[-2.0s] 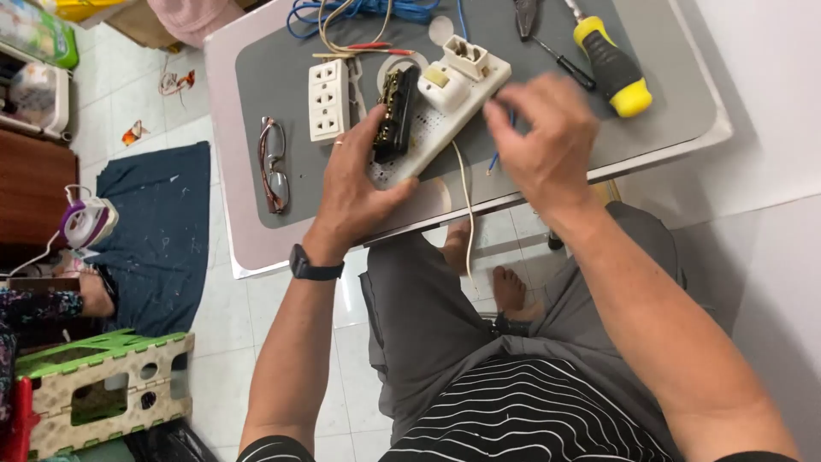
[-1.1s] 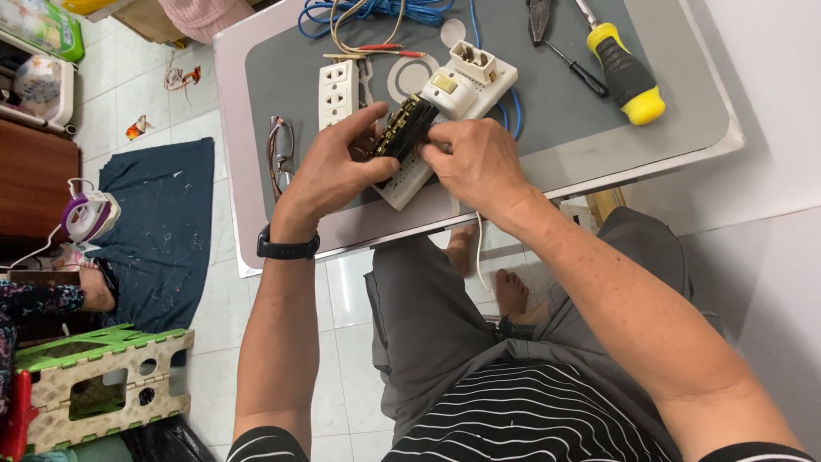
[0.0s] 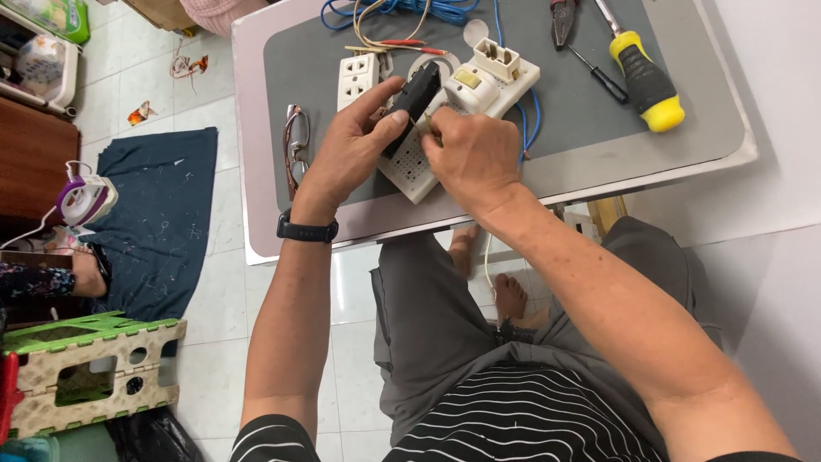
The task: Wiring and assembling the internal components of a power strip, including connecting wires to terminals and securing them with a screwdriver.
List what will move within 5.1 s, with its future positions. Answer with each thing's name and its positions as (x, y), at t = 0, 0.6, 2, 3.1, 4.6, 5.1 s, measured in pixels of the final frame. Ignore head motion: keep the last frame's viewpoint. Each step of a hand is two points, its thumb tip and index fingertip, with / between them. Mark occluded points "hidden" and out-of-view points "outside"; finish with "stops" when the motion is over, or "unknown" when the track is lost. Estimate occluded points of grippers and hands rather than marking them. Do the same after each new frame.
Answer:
black socket block with brass terminals: (410, 105) (399, 99) (419, 87) (408, 87) (404, 106) (415, 107)
short yellow wire: (421, 127) (435, 144) (440, 132) (429, 135) stops
left hand: (403, 113)/(404, 80) (425, 130)/(419, 132) (427, 118)/(417, 143) (418, 113)/(400, 125) (408, 139)/(385, 100) (400, 119)/(406, 133)
right hand: (435, 133)/(445, 138) (426, 139)/(433, 149) (444, 133)/(454, 156) (444, 135)/(444, 145) (442, 132)/(439, 134) (450, 130)/(450, 135)

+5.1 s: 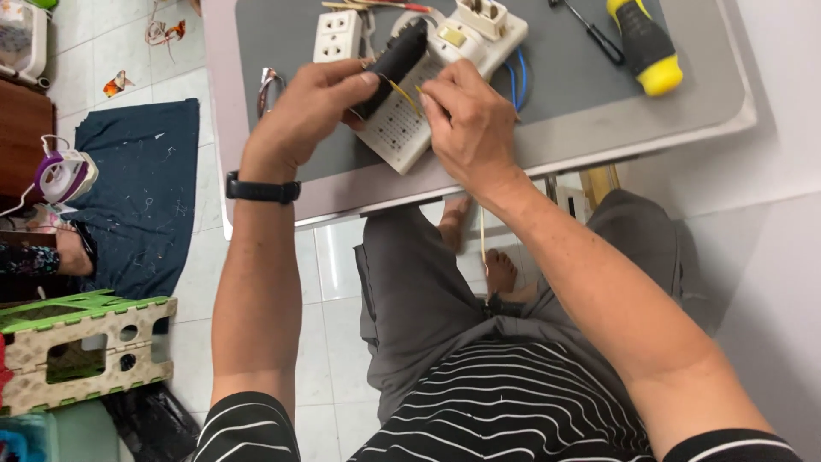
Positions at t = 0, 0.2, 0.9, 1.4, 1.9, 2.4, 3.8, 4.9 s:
black socket block with brass terminals: (391, 67) (406, 68) (403, 77) (401, 78) (390, 78) (393, 75) (399, 82) (399, 98)
short yellow wire: (404, 96) (408, 98) (411, 102) (413, 105) (386, 97) hidden hidden (411, 95)
left hand: (375, 80)/(383, 96) (393, 108)/(395, 58) (394, 118)/(373, 44) (404, 127)/(379, 57) (391, 121)/(376, 64) (394, 117)/(377, 66) (401, 129)/(381, 71) (406, 143)/(398, 81)
right hand: (429, 93)/(429, 99) (430, 89)/(433, 99) (426, 92)/(424, 102) (419, 97)/(414, 93) (391, 96)/(389, 99) (425, 105)/(425, 111) (412, 101)/(412, 102) (408, 99)/(401, 87)

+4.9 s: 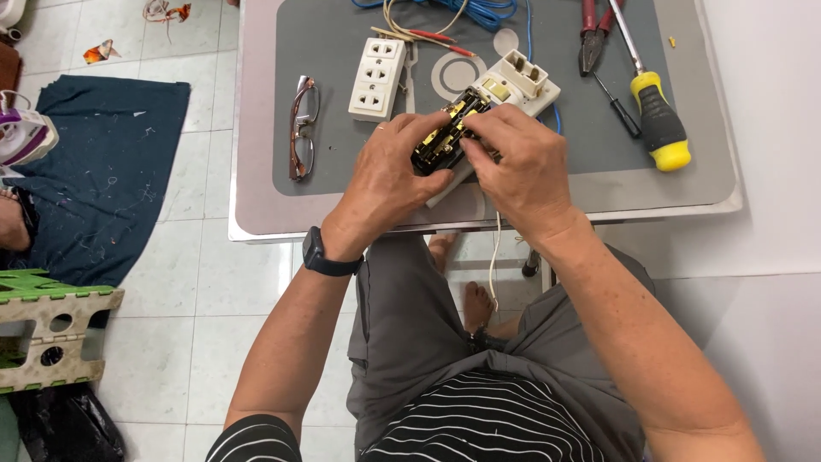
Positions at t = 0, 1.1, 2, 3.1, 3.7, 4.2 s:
short yellow wire: (467, 132) (466, 149) (457, 159) (452, 161) (452, 157) (453, 150)
left hand: (448, 174)/(452, 116) (455, 179)/(441, 121) (443, 173)/(432, 141) (443, 157)/(443, 160) (441, 149)/(440, 152) (441, 147)/(438, 154)
right hand: (462, 135)/(461, 123) (466, 153)/(460, 153) (458, 163)/(454, 161) (455, 158)/(460, 165) (457, 157)/(458, 161) (457, 152)/(451, 153)

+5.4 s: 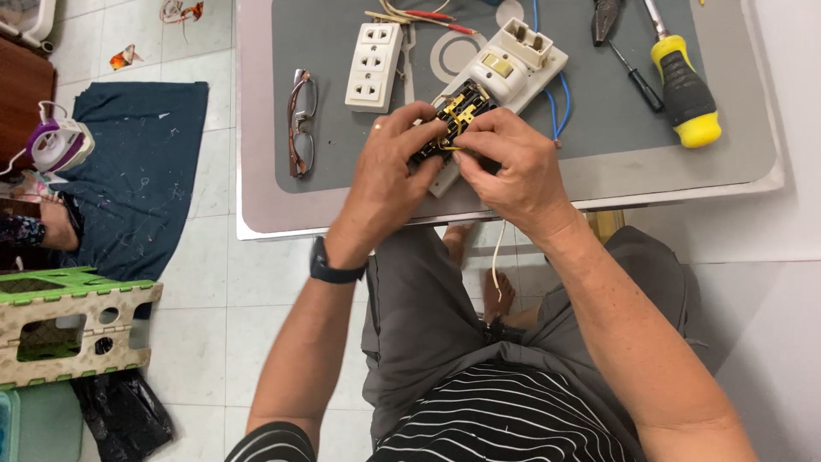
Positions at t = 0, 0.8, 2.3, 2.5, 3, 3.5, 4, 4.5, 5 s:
short yellow wire: (450, 148) (470, 120) (468, 107) (469, 109) (471, 119) (474, 116) (464, 145) (458, 146) (456, 150)
left hand: (441, 160)/(450, 126) (447, 110)/(451, 76) (456, 114)/(468, 101) (457, 109)/(467, 99) (452, 108)/(469, 72) (458, 114)/(466, 131) (447, 141)/(461, 143) (442, 144)/(450, 148) (439, 149)/(447, 153)
right hand: (452, 146)/(453, 142) (474, 127)/(471, 125) (472, 109)/(463, 119) (468, 114)/(461, 123) (473, 117)/(472, 116) (471, 121)/(466, 121) (471, 139)/(467, 142) (466, 141)/(454, 144) (463, 147)/(452, 149)

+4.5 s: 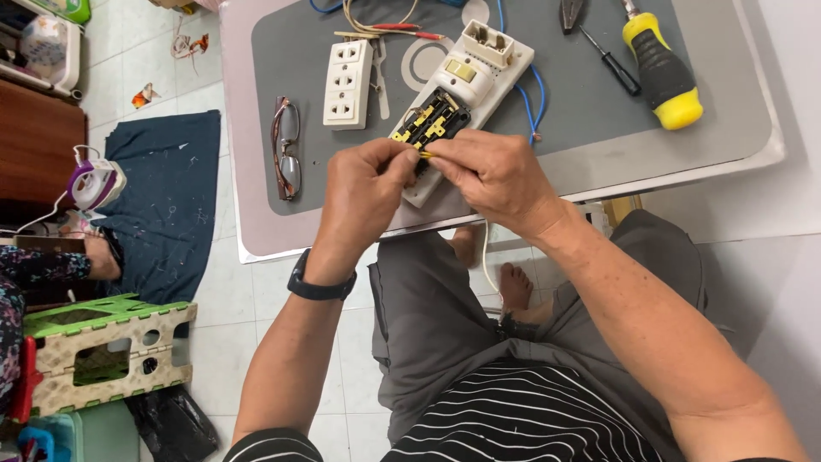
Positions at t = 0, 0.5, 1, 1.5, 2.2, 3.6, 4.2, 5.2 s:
left hand: (409, 153)/(420, 157) (407, 159)/(418, 161) (403, 163)/(413, 158) (410, 167)/(426, 157) (406, 162)/(417, 156) (412, 164)/(414, 151) (405, 159)/(411, 160) (403, 146)/(402, 153)

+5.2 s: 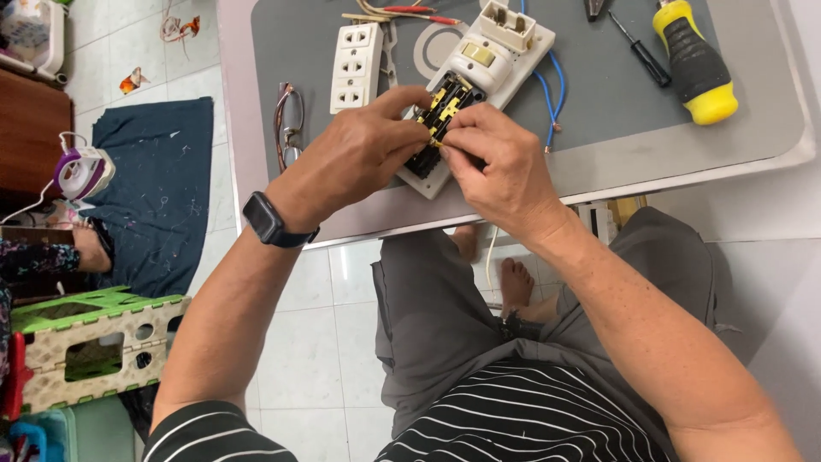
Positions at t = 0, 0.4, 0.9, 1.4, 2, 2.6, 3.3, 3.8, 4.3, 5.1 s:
left hand: (419, 141)/(417, 149) (416, 141)/(426, 143) (440, 120)/(454, 120) (429, 153)/(412, 130) (431, 148)/(431, 129) (432, 150)/(428, 130) (429, 152)/(410, 121) (426, 155)/(404, 132) (432, 147)/(427, 134) (430, 145)/(434, 141)
right hand: (449, 139)/(444, 147) (442, 142)/(440, 145) (435, 141)/(434, 144) (432, 145)/(433, 148) (438, 143)/(438, 149) (438, 143)/(438, 149) (435, 146)/(436, 149) (430, 147)/(431, 147) (433, 144)/(430, 141) (589, 62)/(589, 42)

